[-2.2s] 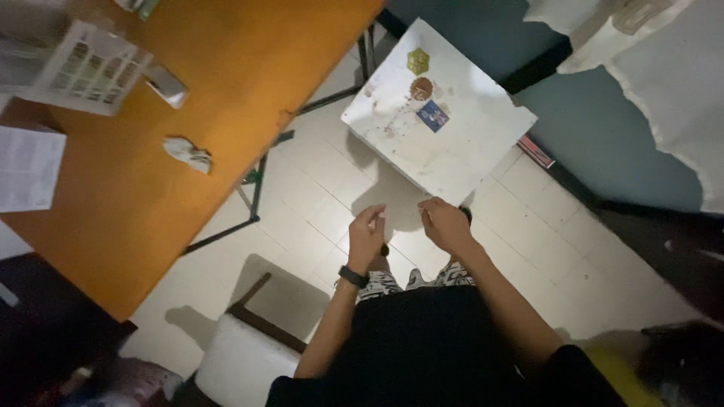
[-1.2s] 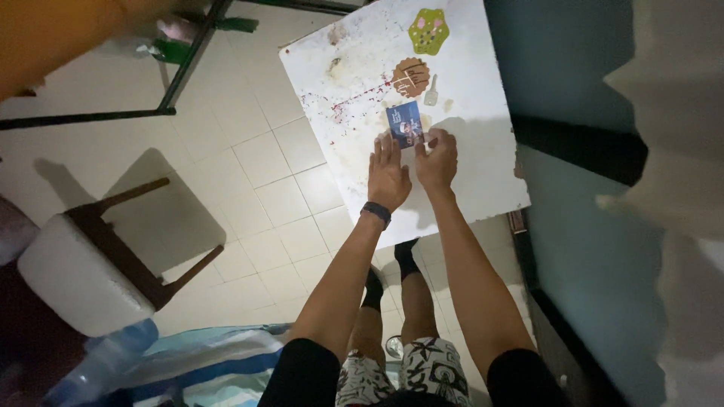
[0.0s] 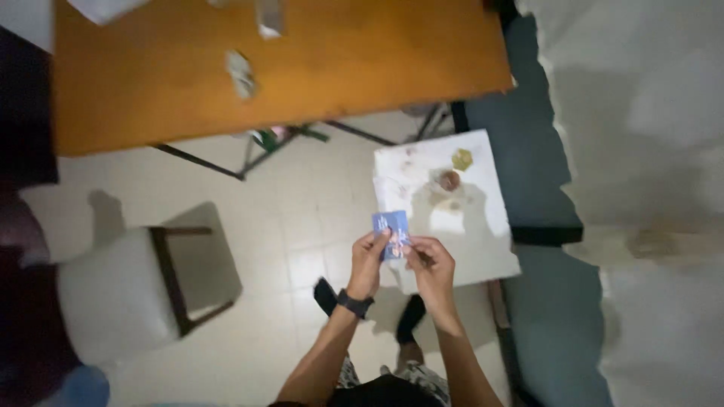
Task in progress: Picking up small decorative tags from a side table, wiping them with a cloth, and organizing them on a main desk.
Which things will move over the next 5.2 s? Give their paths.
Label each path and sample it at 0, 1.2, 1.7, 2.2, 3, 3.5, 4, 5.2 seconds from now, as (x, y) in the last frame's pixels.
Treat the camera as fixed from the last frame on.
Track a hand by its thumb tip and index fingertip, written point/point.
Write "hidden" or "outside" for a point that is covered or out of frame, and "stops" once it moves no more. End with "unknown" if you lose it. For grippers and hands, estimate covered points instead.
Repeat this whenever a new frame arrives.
blue rectangular card: (391, 234) (200, 116) (193, 76) (211, 17) outside outside outside outside
small grey cloth: (241, 75) (241, 75) (224, 32) outside outside outside outside outside
left hand: (386, 233)/(395, 239) (150, 88)/(190, 83) (150, 45)/(186, 42) outside outside outside outside outside
right hand: (408, 250)/(409, 244) (244, 97)/(239, 75) (228, 43)/(228, 34) (169, 3)/outside outside outside outside outside

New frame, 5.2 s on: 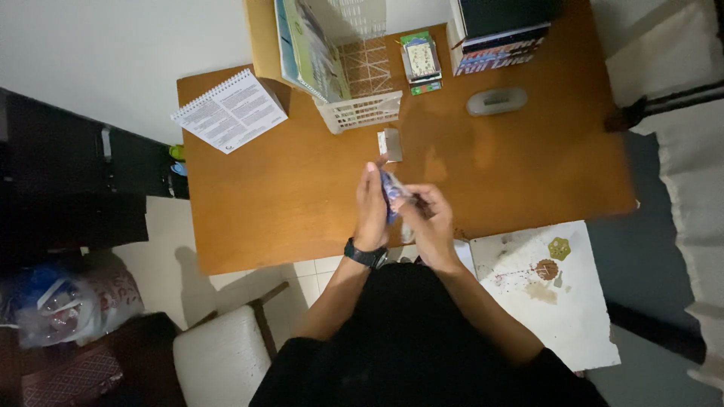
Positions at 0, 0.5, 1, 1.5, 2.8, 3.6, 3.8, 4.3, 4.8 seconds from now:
blue rectangular card: (390, 197) (381, 177) (343, 176) (327, 169) (447, 38) (446, 42) (431, 48) stops
small grey cloth: (405, 203) (411, 171) (362, 165) (374, 175) (393, 167) stops
left hand: (371, 167)/(389, 159) (376, 175)/(377, 170) (333, 175)/(338, 167) (316, 167)/(319, 172) (457, 32)/(441, 32) (452, 39)/(434, 42) (467, 55)/(450, 50) (468, 173)/(461, 163) (455, 296)/(459, 287)
right hand: (397, 207)/(401, 192) (425, 191)/(431, 177) (376, 191)/(357, 171) (378, 191)/(370, 177) (465, 36)/(464, 30) (455, 48)/(463, 37) (466, 62)/(470, 52) (491, 185)/(490, 177) (474, 324)/(475, 317)

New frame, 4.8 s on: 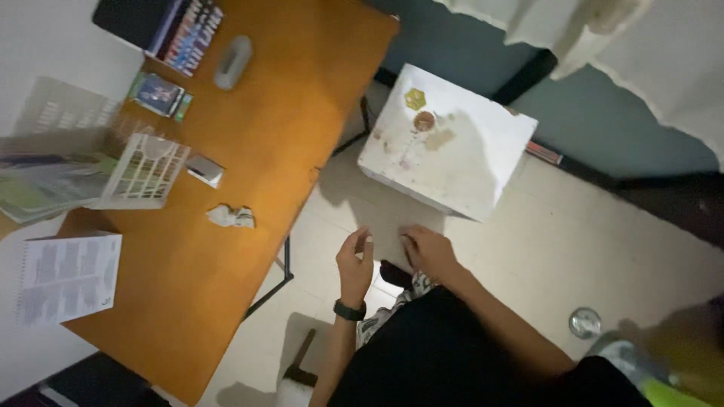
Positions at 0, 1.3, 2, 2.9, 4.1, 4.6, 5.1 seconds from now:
brown scalloped round tag: (424, 121) (424, 121) (462, 122) (404, 230) (249, 224) (241, 207) (230, 185)
small grey cloth: (231, 216) (231, 216) (231, 216) (231, 216) (232, 179) (217, 200) (195, 176)
left hand: (369, 239)/(367, 228) (458, 129)/(437, 126) (463, 137)/(448, 132) (388, 228)/(388, 212) (214, 235)/(223, 211) (189, 198)/(202, 171) (176, 185)/(203, 149)
right hand: (403, 240)/(401, 233) (458, 108)/(451, 101) (467, 117)/(470, 111) (410, 225)/(401, 217) (239, 181)/(233, 178) (246, 201)/(237, 197) (227, 184)/(214, 182)

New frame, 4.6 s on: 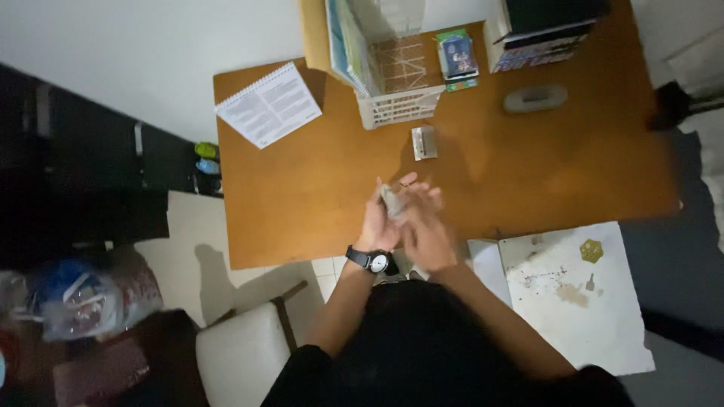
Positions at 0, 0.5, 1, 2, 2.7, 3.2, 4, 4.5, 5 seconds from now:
brown scalloped round tag: (390, 218) (419, 210) (423, 198) hidden (439, 186) (410, 198) (416, 194) (399, 198) (356, 208)
small grey cloth: (393, 202) (421, 189) (461, 190) (426, 200) (468, 173) (412, 186) (430, 187) (407, 184) (394, 184)
left hand: (378, 178)/(414, 177) (398, 174)/(445, 175) (427, 181)/(431, 185) (400, 173)/(436, 171) (426, 191)/(426, 186) (407, 196)/(411, 183) (415, 196)/(411, 200) (390, 195)/(399, 188) (347, 211)/(353, 204)
right hand: (407, 226)/(404, 215) (428, 216)/(423, 204) (472, 192)/(470, 193) (424, 217)/(431, 196) (468, 171)/(464, 168) (440, 210)/(424, 187) (425, 186)/(424, 181) (433, 197)/(417, 173) (400, 194)/(400, 175)

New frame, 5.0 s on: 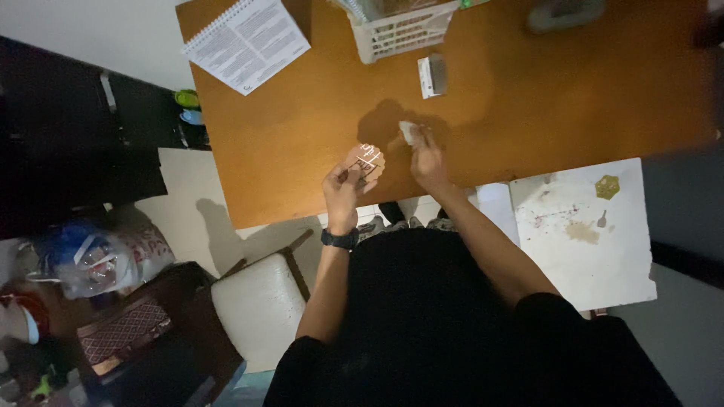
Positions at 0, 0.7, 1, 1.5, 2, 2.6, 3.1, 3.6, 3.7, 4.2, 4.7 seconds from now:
brown scalloped round tag: (365, 164) (475, 94) (528, 9) outside outside outside stops
left hand: (355, 168)/(361, 161) (463, 100)/(457, 94) (513, 29)/(502, 19) outside outside (560, 28)/(549, 20) (493, 237)/(493, 227) (521, 300)/(525, 293) (537, 302)/(540, 295) (621, 282)/(616, 269) (623, 253)/(615, 229)
right hand: (415, 145)/(414, 123) (500, 101)/(494, 101) (550, 8)/(549, 5) outside outside (548, 79)/(546, 76) (517, 252)/(520, 240) (550, 331)/(550, 322) (572, 339)/(572, 329) (655, 293)/(648, 286) (651, 239)/(652, 230)

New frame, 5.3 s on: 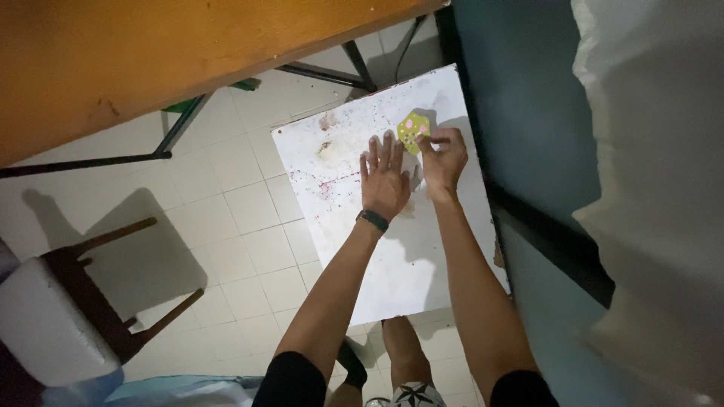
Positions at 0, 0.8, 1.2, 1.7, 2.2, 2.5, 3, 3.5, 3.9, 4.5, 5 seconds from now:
green hexagonal tag: (414, 133) (326, 191) (92, 194) outside outside outside outside outside outside hidden hidden
left hand: (405, 175)/(398, 141) (292, 189)/(298, 191) outside/(19, 186) outside outside outside outside outside outside outside outside
right hand: (419, 139)/(432, 135) (317, 195)/(324, 188) (45, 195)/(59, 180) outside outside outside outside outside outside outside outside

